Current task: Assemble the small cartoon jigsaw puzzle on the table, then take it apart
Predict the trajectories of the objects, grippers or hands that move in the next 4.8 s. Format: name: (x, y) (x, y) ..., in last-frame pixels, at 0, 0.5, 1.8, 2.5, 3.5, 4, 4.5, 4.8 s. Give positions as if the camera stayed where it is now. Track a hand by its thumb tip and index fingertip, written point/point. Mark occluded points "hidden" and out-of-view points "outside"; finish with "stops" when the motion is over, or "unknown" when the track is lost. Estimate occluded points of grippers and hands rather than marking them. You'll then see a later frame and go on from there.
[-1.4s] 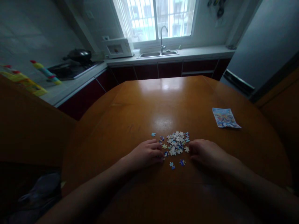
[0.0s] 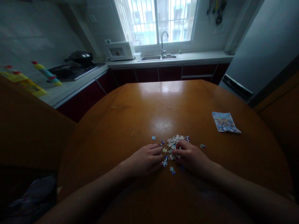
left hand: (163, 165)/(163, 164) (164, 158)/(170, 159) (166, 163)/(170, 163) (166, 163)/(168, 164) (165, 164)/(168, 166) (168, 169)/(173, 163) (169, 169)/(173, 167) (166, 162)/(171, 162)
right hand: (177, 158)/(173, 157) (176, 152)/(175, 156) (179, 154)/(178, 157) (180, 159)/(177, 163) (181, 160)/(175, 163) (202, 156)/(196, 160) (203, 167)/(200, 171) (184, 156)/(184, 161)

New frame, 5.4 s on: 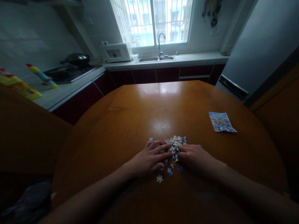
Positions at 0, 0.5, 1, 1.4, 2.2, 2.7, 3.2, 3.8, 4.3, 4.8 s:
left hand: (164, 167)/(172, 155) (163, 161)/(169, 152) (160, 156)/(167, 150) (160, 155)/(167, 150) (149, 146)/(149, 151) (153, 145)/(156, 147) (161, 145)/(163, 145) (168, 142)/(167, 142) (165, 139)/(164, 140) (168, 137)/(170, 137)
right hand: (180, 158)/(177, 162) (176, 157)/(174, 156) (182, 142)/(180, 145) (194, 135)/(191, 137) (181, 144)/(181, 147) (198, 137)/(199, 141) (188, 141)/(187, 144) (179, 137)/(179, 141) (194, 134)/(193, 135) (191, 134)/(190, 135)

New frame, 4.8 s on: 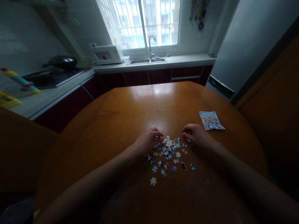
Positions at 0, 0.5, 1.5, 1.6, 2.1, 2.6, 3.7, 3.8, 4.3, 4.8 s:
left hand: (162, 139)/(163, 139) (163, 139)/(162, 140) (167, 136)/(167, 137) (166, 133)/(166, 135) (161, 136)/(162, 139) (163, 144)/(162, 143) (145, 145)/(144, 147) (149, 141)/(150, 142) (154, 141)/(153, 142) (154, 142)/(154, 146)
right hand: (183, 134)/(183, 135) (169, 145)/(167, 143) (172, 143)/(171, 144) (173, 142)/(171, 144) (172, 137)/(172, 140) (171, 147)/(171, 146) (171, 140)/(171, 142) stops

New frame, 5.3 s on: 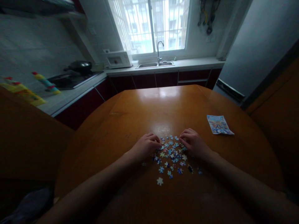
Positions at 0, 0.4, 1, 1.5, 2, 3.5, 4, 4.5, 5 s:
pile of small jigsaw pieces: (171, 152) (172, 152) (171, 153) (178, 153) (177, 153) (178, 154) (174, 155) stops
left hand: (161, 148)/(163, 149) (160, 146)/(162, 148) (157, 144)/(156, 146) (170, 157)/(173, 155) (167, 165)/(172, 163) (170, 157)/(170, 154) (151, 165)/(148, 169) (155, 170)/(158, 169) (151, 163)/(155, 163)
right hand: (180, 139)/(179, 142) (186, 135)/(185, 138) (184, 152)/(182, 151) (192, 143)/(194, 149) (199, 160)/(197, 162) (187, 185)/(181, 183) (208, 175)/(200, 171) (200, 172)/(196, 170) (188, 158)/(187, 159)

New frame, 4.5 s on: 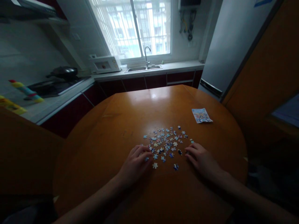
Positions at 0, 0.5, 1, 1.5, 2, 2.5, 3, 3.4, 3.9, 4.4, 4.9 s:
left hand: (149, 157)/(152, 156) (145, 151)/(149, 151) (148, 155)/(152, 153) (160, 164)/(157, 143) (145, 136)/(145, 129) (156, 142)/(160, 132) (151, 146)/(155, 139) (151, 148)/(156, 140) (152, 148)/(158, 141) (150, 144)/(154, 138) (153, 142)/(159, 135)
right hand: (187, 154)/(184, 153) (178, 145)/(177, 146) (184, 151)/(180, 153) (173, 160)/(174, 142) (182, 129)/(182, 124) (173, 141)/(168, 131) stops

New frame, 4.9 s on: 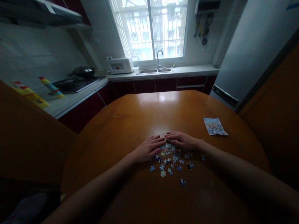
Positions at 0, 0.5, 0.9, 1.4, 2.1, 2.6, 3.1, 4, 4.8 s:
pile of small jigsaw pieces: (171, 156) (176, 164) (175, 161) (176, 162) (177, 158) stops
left hand: (161, 150)/(167, 142) (167, 168)/(173, 153) (158, 145)/(162, 139) (156, 149)/(159, 147) (157, 151)/(158, 149) (160, 137)/(160, 137) (163, 138)/(164, 136) stops
right hand: (172, 142)/(165, 139) (184, 161)/(173, 152) (181, 145)/(174, 138) (194, 146)/(186, 139) (183, 123)/(182, 127) (183, 123)/(182, 127) (168, 172)/(169, 177) (169, 168)/(166, 170) (173, 179)/(170, 178)

